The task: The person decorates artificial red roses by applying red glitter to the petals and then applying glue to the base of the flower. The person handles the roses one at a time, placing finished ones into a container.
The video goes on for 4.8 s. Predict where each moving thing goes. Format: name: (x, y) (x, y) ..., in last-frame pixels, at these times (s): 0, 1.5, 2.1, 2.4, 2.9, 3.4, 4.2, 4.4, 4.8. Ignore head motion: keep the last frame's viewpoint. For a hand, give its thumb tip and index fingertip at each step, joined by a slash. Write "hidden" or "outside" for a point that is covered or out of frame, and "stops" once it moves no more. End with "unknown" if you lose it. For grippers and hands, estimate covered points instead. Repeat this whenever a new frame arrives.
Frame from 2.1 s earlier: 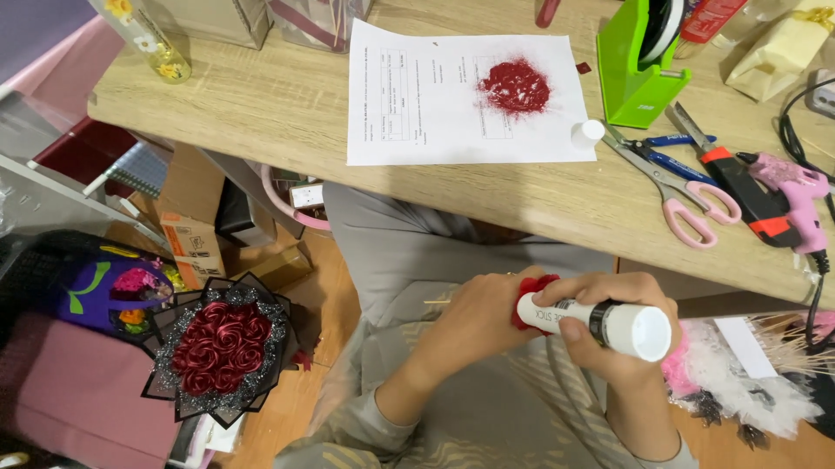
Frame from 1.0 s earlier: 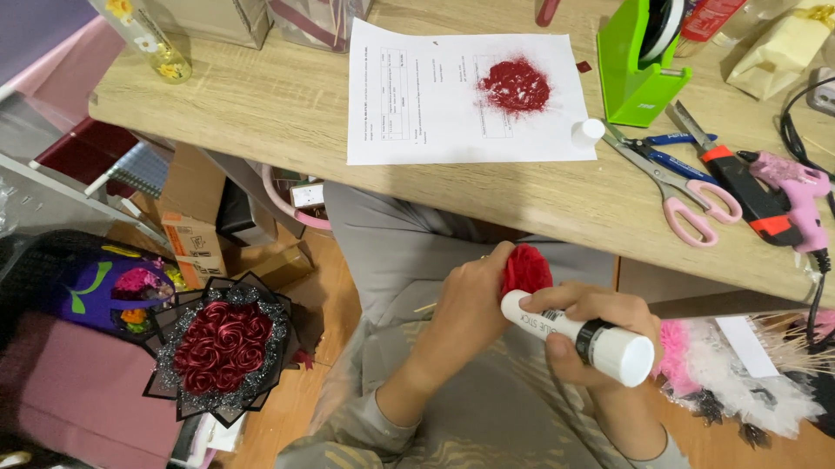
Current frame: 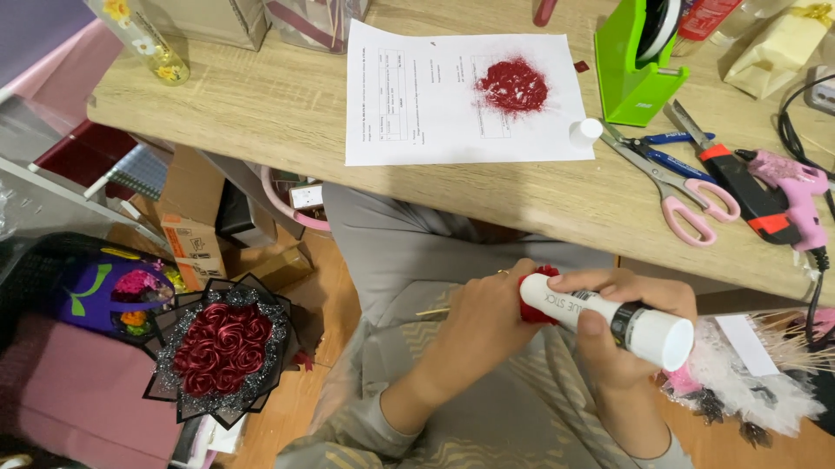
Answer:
red artificial rose: (535, 300) (545, 299) (543, 324) (544, 325) (545, 325) (543, 302) (548, 302) (545, 312) (538, 292)
white glue stick: (605, 317) (616, 343) (606, 320) (607, 319) (609, 315) (601, 334) (614, 350) (623, 321) (622, 350)
left hand: (553, 312)/(527, 291) (545, 321)/(535, 297) (538, 321)/(538, 302) (549, 323)/(538, 309) (547, 322)/(544, 301) (539, 328)/(542, 300) (555, 328)/(539, 310) (557, 329)/(547, 306) (544, 307)/(542, 285)
right hand: (591, 314)/(611, 292) (604, 339)/(619, 321) (586, 309)/(610, 294) (587, 309)/(612, 294) (589, 302)/(613, 291) (575, 326)/(595, 312) (592, 348)/(604, 327) (605, 313)/(622, 296) (614, 345)/(623, 330)

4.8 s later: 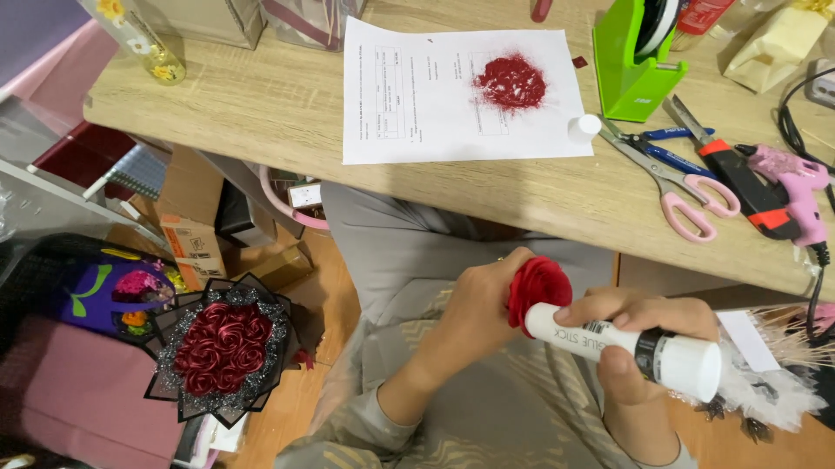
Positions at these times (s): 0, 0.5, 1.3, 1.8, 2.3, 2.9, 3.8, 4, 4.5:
red artificial rose: (538, 289) (533, 297) (537, 316) (546, 320) (529, 307) (536, 323) stops
white glue stick: (622, 348) (682, 342) (667, 324) (666, 321) (678, 341) (673, 321) (666, 330) (701, 339) (665, 327)
left hand: (543, 304)/(541, 283) (545, 308)/(538, 281) (551, 329)/(541, 304) (558, 334)/(546, 305) (548, 314)/(536, 286) (553, 332)/(546, 308) stops
right hand: (614, 343)/(623, 327) (677, 327)/(689, 314) (661, 311)/(681, 301) (665, 314)/(683, 298) (673, 329)/(688, 317) (672, 306)/(691, 297) (660, 313)/(681, 305) (723, 323)/(728, 315) (656, 307)/(665, 303)

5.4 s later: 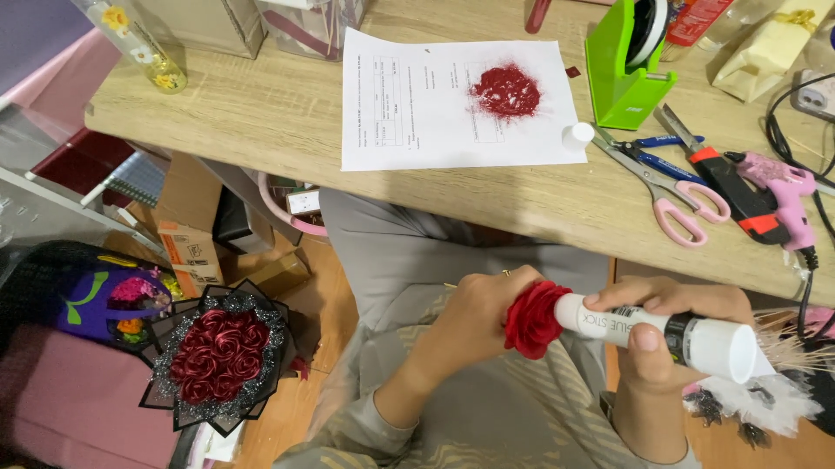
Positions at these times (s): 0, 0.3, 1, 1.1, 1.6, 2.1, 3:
red artificial rose: (535, 319) (540, 323) (540, 322) (540, 323) (535, 313) (527, 294) (532, 303)
white glue stick: (654, 334) (682, 349) (654, 363) (635, 351) (673, 326) (608, 355) (658, 351)
left hand: (549, 325)/(536, 305) (554, 334)/(542, 308) (556, 337)/(542, 307) (565, 344)/(545, 309) (546, 325)/(540, 298) (526, 293)/(525, 280) (540, 305)/(532, 286)
right hand: (641, 322)/(658, 312) (685, 340)/(698, 320) (643, 354)/(659, 340) (619, 346)/(633, 327) (664, 309)/(681, 301) (587, 354)/(603, 330) (638, 341)/(656, 326)

